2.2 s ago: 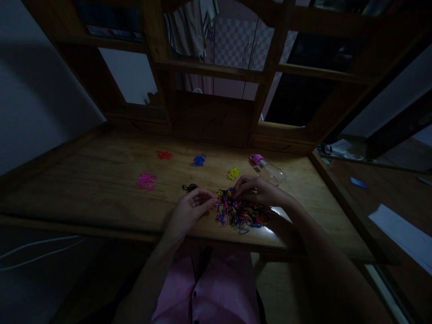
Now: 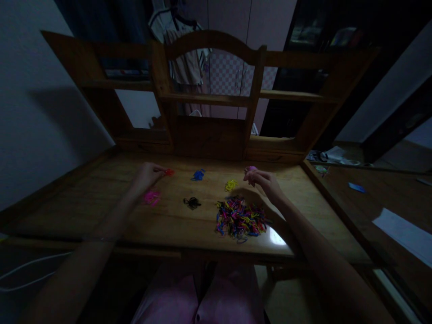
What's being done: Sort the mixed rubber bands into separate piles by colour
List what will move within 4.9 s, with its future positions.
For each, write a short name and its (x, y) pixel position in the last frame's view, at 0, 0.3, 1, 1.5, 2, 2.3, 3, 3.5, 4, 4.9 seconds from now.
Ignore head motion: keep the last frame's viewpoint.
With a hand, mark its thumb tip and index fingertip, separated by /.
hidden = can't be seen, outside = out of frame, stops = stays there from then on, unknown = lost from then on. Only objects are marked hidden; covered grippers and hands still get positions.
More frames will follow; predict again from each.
black rubber band: hidden hidden hidden hidden hidden hidden (235, 201) (221, 194) (219, 194) hidden
left hand: (166, 170)/(167, 170) (166, 166)/(166, 165) (226, 214)/(232, 213) (236, 222)/(242, 222) (239, 221)/(239, 222) (235, 217)/(236, 217) (235, 205)/(236, 202) (222, 196)/(221, 197) (221, 201)/(221, 198) (224, 205)/(220, 204)
right hand: (251, 173)/(247, 180) (252, 173)/(247, 180) (253, 173)/(250, 184) (251, 174)/(248, 186) stops

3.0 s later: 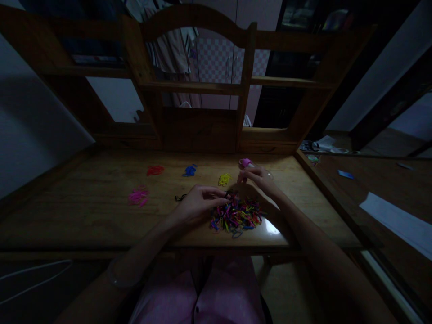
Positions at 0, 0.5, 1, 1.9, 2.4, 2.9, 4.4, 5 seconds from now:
black rubber band: (228, 197) (214, 190) (212, 190) hidden hidden hidden (218, 194) (200, 192)
left hand: (229, 201)/(230, 198) (216, 192)/(215, 193) (214, 197)/(215, 194) (218, 201)/(214, 200) (216, 206)/(217, 202) (218, 207)/(216, 206) (218, 200)/(218, 199) (190, 193)/(190, 191)

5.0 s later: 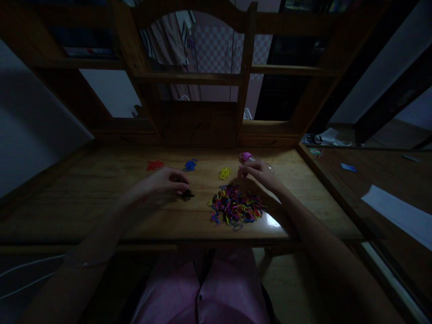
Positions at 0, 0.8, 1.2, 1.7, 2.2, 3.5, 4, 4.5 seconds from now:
black rubber band: (200, 186) (172, 183) (172, 183) (172, 183) (172, 183) (172, 183) hidden hidden
dark rubber band: hidden hidden hidden hidden hidden (218, 187) (182, 187) (178, 183)
left hand: (190, 188)/(190, 186) (215, 195)/(216, 192) (217, 198)/(217, 199) (225, 211)/(228, 214) (228, 215)/(229, 216) (215, 191)/(219, 190) (183, 186)/(180, 186) (182, 179)/(183, 185)

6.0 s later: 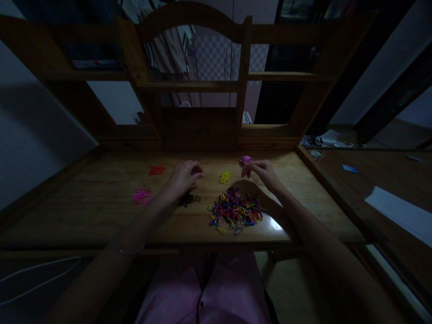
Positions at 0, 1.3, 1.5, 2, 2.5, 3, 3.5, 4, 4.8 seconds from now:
blue rubber band: hidden hidden hidden (212, 208) (211, 204) (210, 200) (194, 167) hidden hidden
left hand: (204, 174)/(203, 174) (216, 206)/(218, 209) (216, 205)/(219, 207) (211, 209)/(216, 207) (214, 207)/(217, 212) (211, 199)/(214, 202) (194, 167)/(194, 167) unknown

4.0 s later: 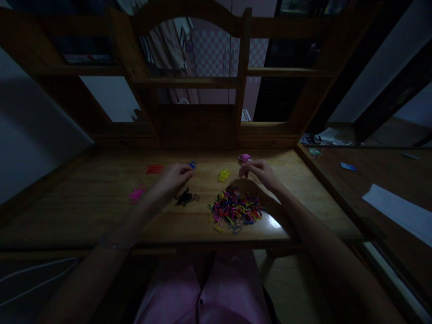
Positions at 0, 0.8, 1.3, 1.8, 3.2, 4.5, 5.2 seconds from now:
blue rubber band: hidden hidden hidden (252, 220) (195, 162) hidden hidden

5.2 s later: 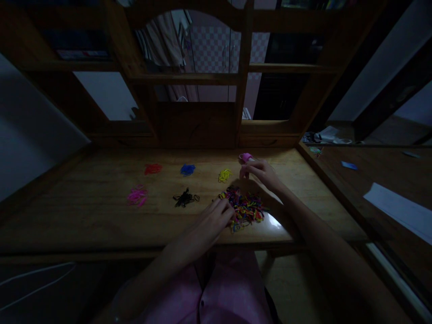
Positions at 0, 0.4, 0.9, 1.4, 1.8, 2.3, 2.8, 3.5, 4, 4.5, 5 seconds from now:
orange-red rubber band: hidden hidden hidden hidden (235, 208) (236, 201) (236, 195) (232, 191) (227, 185) (211, 172) hidden
pink rubber band: hidden hidden hidden hidden hidden hidden hidden hidden (230, 191) (236, 179) (236, 174)
left hand: (228, 220)/(236, 223) (232, 213)/(236, 212) (236, 216)/(243, 216) (238, 208)/(242, 209) (235, 208)/(241, 207) (239, 209)/(244, 208) (235, 196)/(236, 195) (229, 191)/(229, 187) (227, 184)/(225, 182) (209, 175)/(211, 170) (186, 160)/(188, 155)
right hand: (244, 167)/(243, 178) (244, 167)/(243, 178) (244, 166)/(243, 178) (244, 166)/(243, 178) (244, 166)/(243, 178) (244, 166)/(243, 177) (244, 166)/(243, 177) (244, 167)/(243, 178) (232, 194)/(229, 189) (237, 179)/(237, 181) (238, 172)/(237, 176)

